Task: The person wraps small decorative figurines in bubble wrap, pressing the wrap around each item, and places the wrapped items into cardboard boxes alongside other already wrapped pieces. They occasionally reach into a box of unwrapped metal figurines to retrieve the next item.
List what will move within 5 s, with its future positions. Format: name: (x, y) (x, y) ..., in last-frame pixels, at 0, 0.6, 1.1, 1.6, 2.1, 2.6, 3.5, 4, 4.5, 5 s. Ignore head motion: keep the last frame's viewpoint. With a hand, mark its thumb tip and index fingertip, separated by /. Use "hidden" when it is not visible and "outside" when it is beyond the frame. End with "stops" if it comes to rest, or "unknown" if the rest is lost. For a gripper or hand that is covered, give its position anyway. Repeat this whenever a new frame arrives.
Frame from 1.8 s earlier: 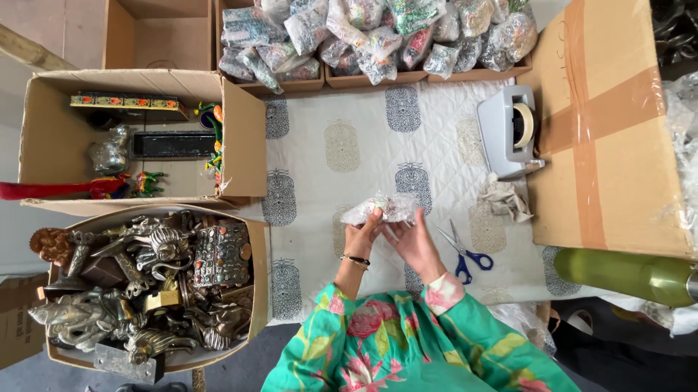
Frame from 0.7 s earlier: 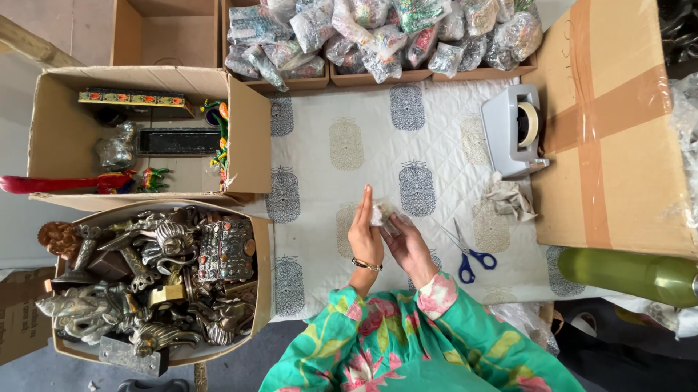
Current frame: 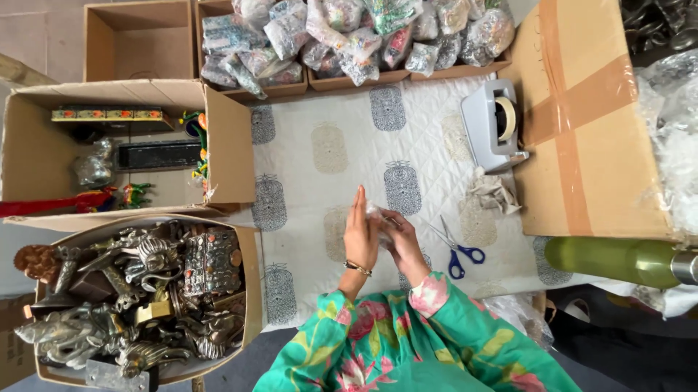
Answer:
small bubble-wrapped figurine: (375, 216) (386, 227) (385, 230) (385, 224) (382, 208) (381, 206) (373, 222) (368, 225) (378, 228) (382, 228)
left hand: (368, 220)/(360, 189) (397, 236)/(381, 198) (397, 236)/(385, 202) (379, 232)/(375, 203) (374, 224)/(376, 212) (373, 222)/(367, 210) (369, 211)/(376, 206) (362, 213)/(371, 208) (376, 215)/(384, 214) (383, 220)/(389, 217)
right hand: (380, 223)/(379, 212) (390, 225)/(388, 218) (392, 222)/(388, 218) (382, 231)/(380, 197) (391, 217)/(429, 184) (380, 222)/(386, 208) (368, 239)/(378, 208) (390, 249)/(380, 230) (392, 251)/(391, 242) (389, 249)/(395, 241)

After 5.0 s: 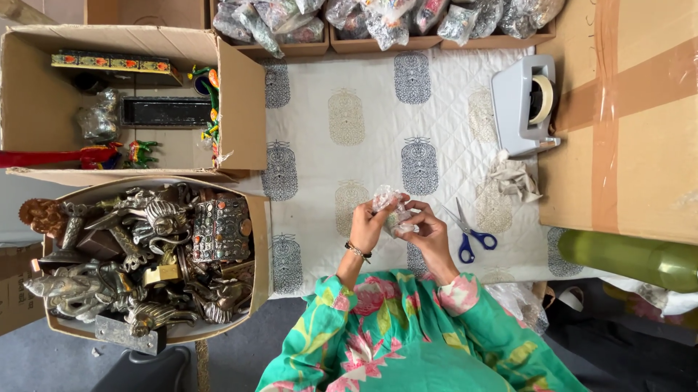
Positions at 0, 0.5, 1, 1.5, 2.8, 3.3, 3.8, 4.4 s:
left hand: (395, 203)/(401, 200) (392, 203)/(395, 205) (398, 212)/(391, 200) (389, 216)/(403, 192) (399, 222)/(408, 188) (400, 212)/(396, 202) (398, 213)/(390, 206) (393, 213)/(391, 210)
right hand: (398, 234)/(405, 226) (396, 225)/(403, 198) (405, 215)/(402, 205) (405, 213)/(399, 205) (407, 215)/(401, 207) (408, 211)/(407, 199) stops

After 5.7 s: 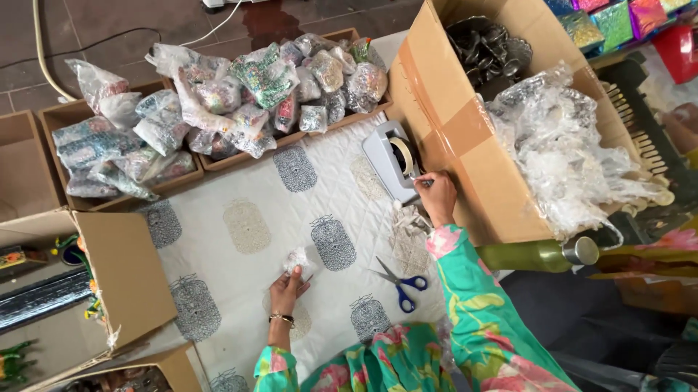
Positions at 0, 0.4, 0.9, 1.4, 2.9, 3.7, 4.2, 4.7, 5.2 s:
small bubble-wrapped figurine: (298, 262) (298, 268) (295, 265) (295, 265) (295, 277) (297, 283) (290, 278) (315, 290) (316, 286)
left hand: (297, 268)/(302, 273) (296, 272)/(301, 276) (295, 269)/(300, 275) (295, 269)/(299, 275) (301, 285)/(301, 281) (303, 292)/(302, 288) (293, 288)/(300, 288) (304, 306)/(300, 282) (291, 294)/(281, 275)
right hand: (415, 181)/(420, 181) (416, 178)/(414, 176) (422, 182)/(428, 185) (423, 190)/(430, 193) (310, 284)/(319, 278) (307, 289)/(322, 283) (309, 285)/(324, 287) (326, 271)/(320, 277) (327, 288)/(334, 271)

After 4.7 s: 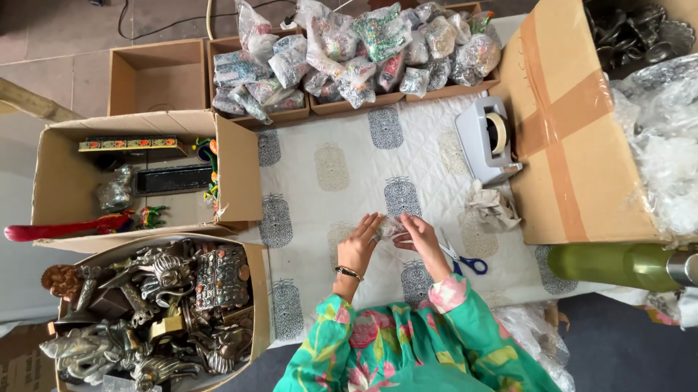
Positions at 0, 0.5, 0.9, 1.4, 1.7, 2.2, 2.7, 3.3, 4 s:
blue-handled scissors: (458, 259) (458, 259) (458, 259) (461, 262) (456, 269) (451, 265) (405, 261) (404, 255) (410, 247)
left hand: (376, 238)/(379, 214) (366, 227)/(363, 208) (380, 236)/(379, 234) (377, 233)/(375, 228) (373, 232)/(372, 230) (375, 236)/(371, 227) (373, 233)/(371, 227) (376, 236)/(374, 228) (379, 239)/(376, 228)
right hand: (404, 215)/(396, 221) (400, 231)/(411, 219) (430, 230)/(440, 219) (463, 270)/(470, 259) (453, 285)/(474, 274) (452, 282)/(452, 276) (406, 277)/(411, 273) (405, 267)/(414, 269) (408, 261)/(417, 263)

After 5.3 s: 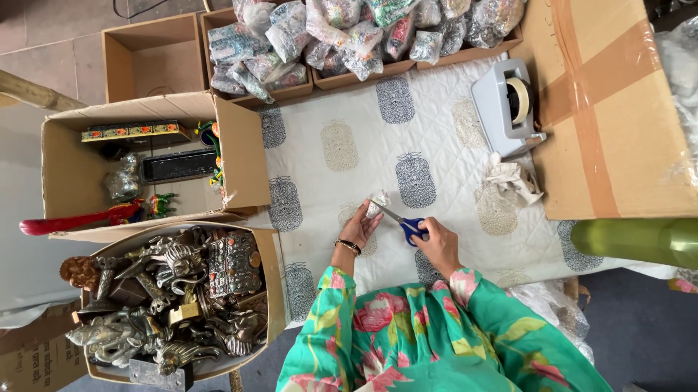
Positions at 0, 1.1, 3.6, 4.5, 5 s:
blue-handled scissors: (401, 221) (398, 218) (468, 162) stops
crumpled beige cloth rag: (511, 179) (511, 179) (511, 179) (535, 179) (417, 281)
left hand: (367, 201)/(374, 205) (370, 202)/(376, 204) (427, 275)/(427, 259) (394, 277)/(393, 263) (396, 266)/(401, 252)
right hand: (412, 234)/(423, 226) (404, 232)/(417, 223) (468, 206)/(472, 198) (545, 186)/(560, 163) (454, 269)/(442, 263)

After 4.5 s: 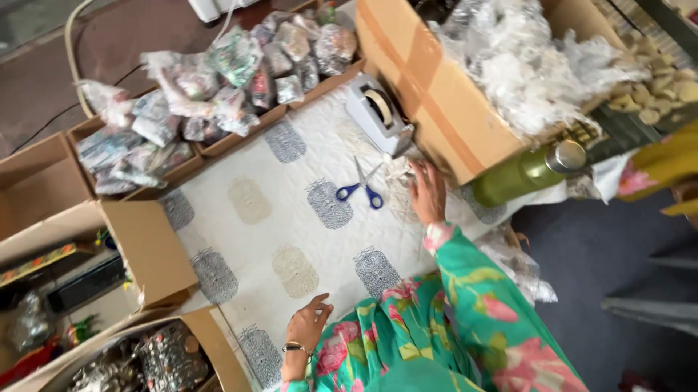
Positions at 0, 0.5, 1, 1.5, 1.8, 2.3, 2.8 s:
crumpled beige cloth rag: (408, 174) (347, 301) (336, 283) (358, 207) (354, 205) (362, 202) (368, 209)
left hand: (330, 306)/(327, 294) (327, 296)/(329, 280) (312, 299)/(313, 290) outside outside outside outside
right hand: (417, 178)/(415, 156) (368, 277)/(354, 277) (344, 273)/(326, 264) (354, 212)/(351, 208) (351, 207)/(350, 205) (354, 201)/(359, 199) (360, 206)/(361, 203)

